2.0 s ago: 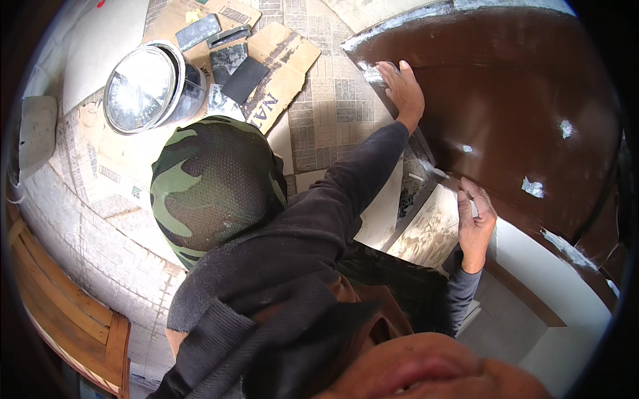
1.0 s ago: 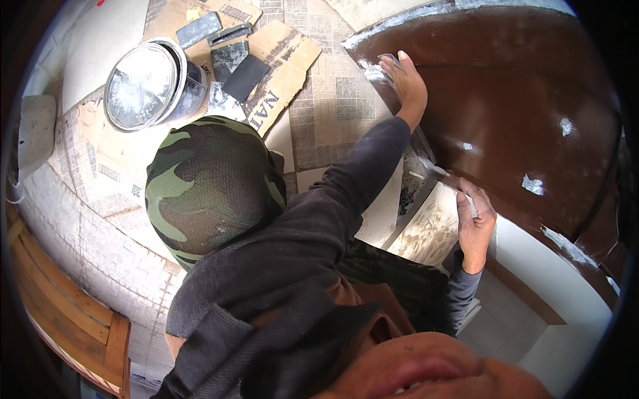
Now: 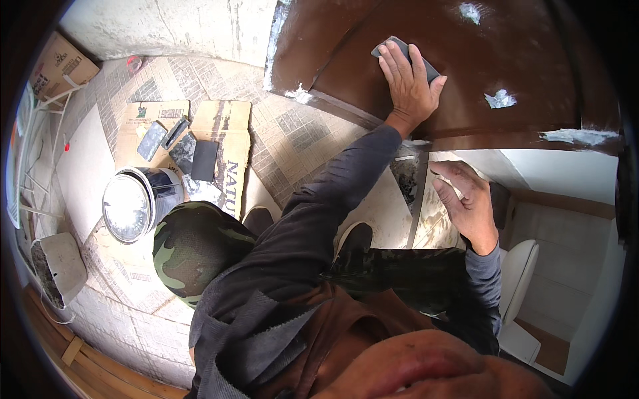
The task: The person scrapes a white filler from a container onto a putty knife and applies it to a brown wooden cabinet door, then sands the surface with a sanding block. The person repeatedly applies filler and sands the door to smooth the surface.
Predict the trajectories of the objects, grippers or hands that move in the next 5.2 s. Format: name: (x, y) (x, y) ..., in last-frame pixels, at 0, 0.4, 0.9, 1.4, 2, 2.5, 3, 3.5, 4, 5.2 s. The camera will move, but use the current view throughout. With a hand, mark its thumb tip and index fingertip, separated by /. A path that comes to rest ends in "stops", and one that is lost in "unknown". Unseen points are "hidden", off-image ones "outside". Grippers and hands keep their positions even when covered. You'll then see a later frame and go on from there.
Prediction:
dark gray folded sandpaper: (405, 60) (395, 19) (417, 56) (431, 75) (504, 57) (484, 50) (525, 61) (534, 70) (517, 76) (434, 3)
left hand: (430, 78)/(398, 52) (400, 66)/(403, 37) (397, 80)/(423, 71) (426, 90)/(458, 82) (479, 77)/(511, 65) (460, 66)/(490, 63) (507, 75)/(527, 89) (499, 100)/(527, 98) (485, 94)/(516, 83) (461, 39)/outside
right hand: (435, 184)/(434, 167) (453, 219)/(451, 204) (446, 219)/(444, 202) (419, 232)/(413, 211) (406, 252)/(403, 244) (392, 259)/(386, 248) (389, 271)/(382, 262) (398, 290)/(394, 281) (401, 292)/(398, 281) (392, 269)/(372, 255)

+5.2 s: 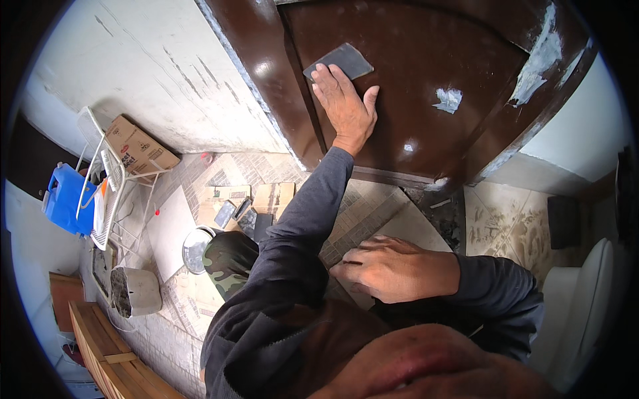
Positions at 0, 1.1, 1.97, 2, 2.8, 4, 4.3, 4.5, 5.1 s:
dark gray folded sandpaper: (339, 66) (334, 34) (338, 29) (327, 27) (359, 40) (357, 114) (352, 130) (347, 151) (383, 139)
left hand: (380, 76)/(330, 50) (387, 69)/(348, 37) (367, 54)/(345, 25) (372, 55)/(342, 24) (388, 72)/(353, 41) (356, 122)/(341, 138) (354, 125)/(344, 139) (356, 132)/(348, 148) (374, 138)/(366, 151)
right hand: (365, 287)/(339, 271) (369, 291)/(349, 276) (372, 293)/(351, 274) (371, 293)/(351, 273) (371, 286)/(349, 269) (380, 262)/(363, 238) (379, 257)/(363, 233) (381, 248)/(367, 223) (380, 254)/(365, 229)

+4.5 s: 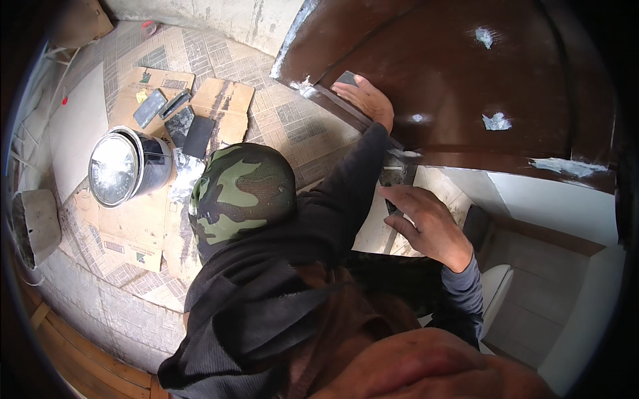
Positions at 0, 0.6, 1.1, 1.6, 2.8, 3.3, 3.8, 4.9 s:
dark gray folded sandpaper: (346, 82) (388, 90) (366, 99) (398, 69) (408, 66) (387, 95) (394, 108) (455, 125)
left hand: (373, 71)/(346, 78) (383, 85)/(358, 90) (368, 91)/(363, 102) (402, 71)/(378, 74) outside outside outside outside
right hand: (389, 222)/(384, 192) (387, 229)/(381, 197) (389, 228)/(383, 197) (397, 208)/(393, 187) (364, 83)/(377, 64) (387, 82)/(390, 98) (398, 90)/(395, 104) (444, 95)/(460, 115)

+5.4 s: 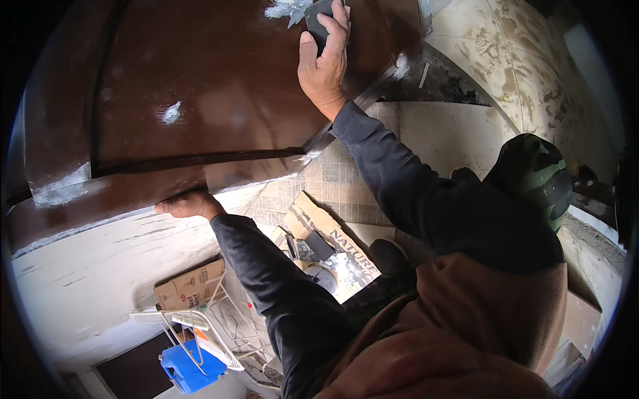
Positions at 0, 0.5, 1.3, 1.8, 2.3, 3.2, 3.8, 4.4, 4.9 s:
dark gray folded sandpaper: (324, 22) (379, 62) (347, 68) (366, 75) (339, 51) (318, 137) (327, 55) (335, 152) (395, 14)
left hand: (154, 213)/(159, 183) (153, 211)/(155, 184) (152, 212)/(152, 186) (152, 214)/(152, 186) (153, 211)/(156, 186) (292, 141)/(313, 112) (321, 89)/(330, 62) (299, 150)/(311, 143) (119, 219)/(123, 192)
right hand: (316, 43)/(327, 22) (360, 60)/(381, 55) (347, 72)/(365, 70) (350, 65)/(365, 68) (316, 59)/(352, 40) (324, 116)/(313, 100) (416, 37)/(412, 28) (348, 158)/(296, 134) (366, 4)/outside

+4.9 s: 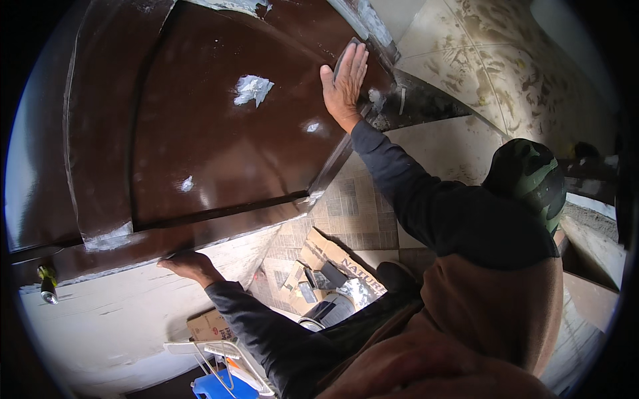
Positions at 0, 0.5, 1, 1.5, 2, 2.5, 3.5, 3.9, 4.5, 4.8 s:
dark gray folded sandpaper: (348, 60) (384, 80) (304, 36) (345, 42) (354, 71) (374, 69) (359, 67) (380, 82) outside hidden
left hand: (154, 261)/(156, 240) (160, 266)/(164, 245) (160, 266)/(163, 242) (161, 267)/(164, 244) (162, 266)/(164, 244) (162, 266)/(163, 244) (163, 267)/(164, 242) (162, 264)/(164, 241) (172, 254)/(177, 240) (172, 252)/(178, 236)
right hand: (320, 60)/(355, 41) (382, 68)/(386, 69) (298, 57)/(320, 26) (341, 44)/(355, 29) (347, 63)/(366, 57) (393, 70)/(380, 53) (318, 64)/(357, 44) (362, 61)/(378, 62) unknown

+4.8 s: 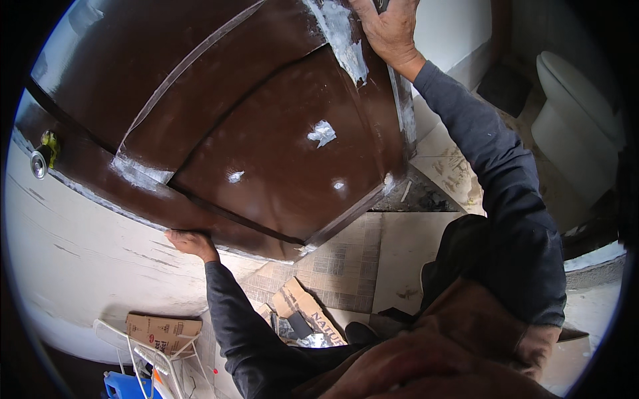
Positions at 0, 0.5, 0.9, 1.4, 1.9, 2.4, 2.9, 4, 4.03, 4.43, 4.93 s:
dark gray folded sandpaper: (380, 5) (398, 35) (365, 71) (367, 77) (366, 64) (366, 62) (345, 37) (370, 98) (375, 91) (376, 88) (370, 87)
right hand: outside (364, 49)/(393, 24) (334, 92)/(356, 56) (334, 88)/(357, 51) (337, 85)/(358, 45) (339, 92)/(356, 50) (330, 77)/(351, 34) (353, 111)/(369, 81) (354, 111)/(370, 81) (355, 112)/(364, 79) (355, 105)/(361, 72)

